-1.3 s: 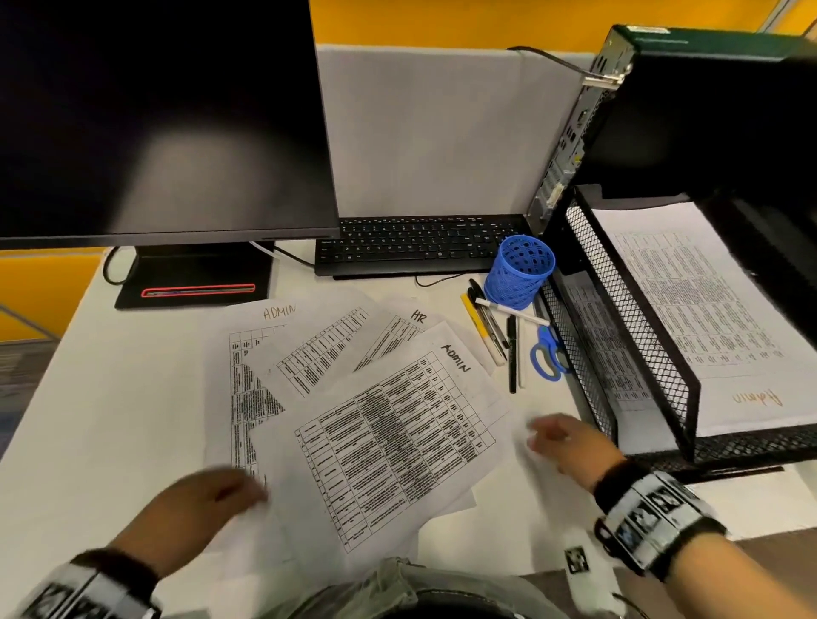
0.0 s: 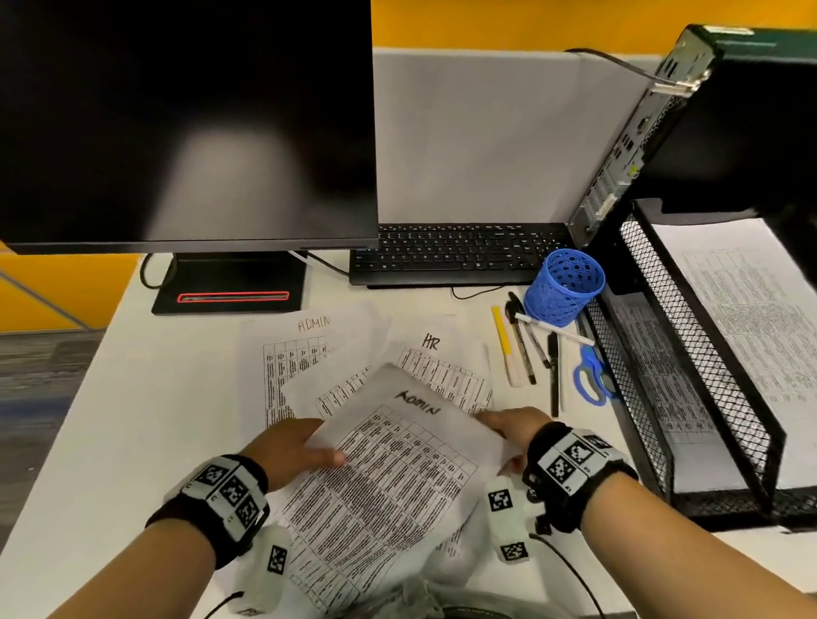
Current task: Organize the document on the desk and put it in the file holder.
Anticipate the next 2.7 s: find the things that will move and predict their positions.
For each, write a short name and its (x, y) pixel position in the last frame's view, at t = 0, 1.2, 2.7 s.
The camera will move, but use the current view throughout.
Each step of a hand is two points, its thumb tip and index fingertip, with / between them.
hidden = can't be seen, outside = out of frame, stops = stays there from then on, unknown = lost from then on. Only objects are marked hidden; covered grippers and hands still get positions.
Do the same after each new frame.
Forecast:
bunch of printed sheets with black ADMIN heading: (383, 485) (379, 424) (386, 295)
left hand: (350, 455)/(338, 450) (310, 485)/(318, 451) (300, 336)/(282, 305)
right hand: (466, 420)/(481, 432) (466, 414)/(468, 387) (467, 328)/(475, 293)

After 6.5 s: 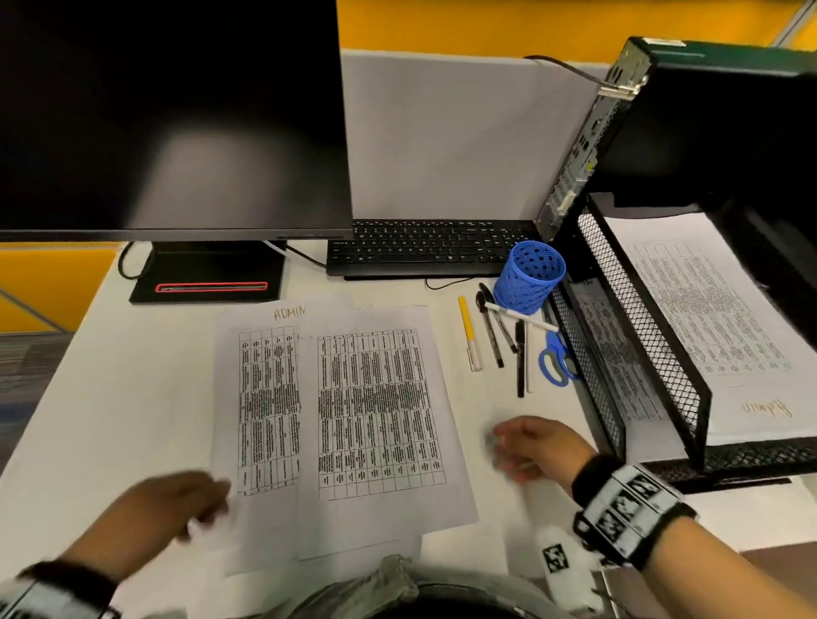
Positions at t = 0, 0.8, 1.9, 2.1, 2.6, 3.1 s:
bunch of printed table sheets with tan ADMIN heading: (345, 421) (320, 384) (281, 409) (299, 400) (315, 412) (304, 334)

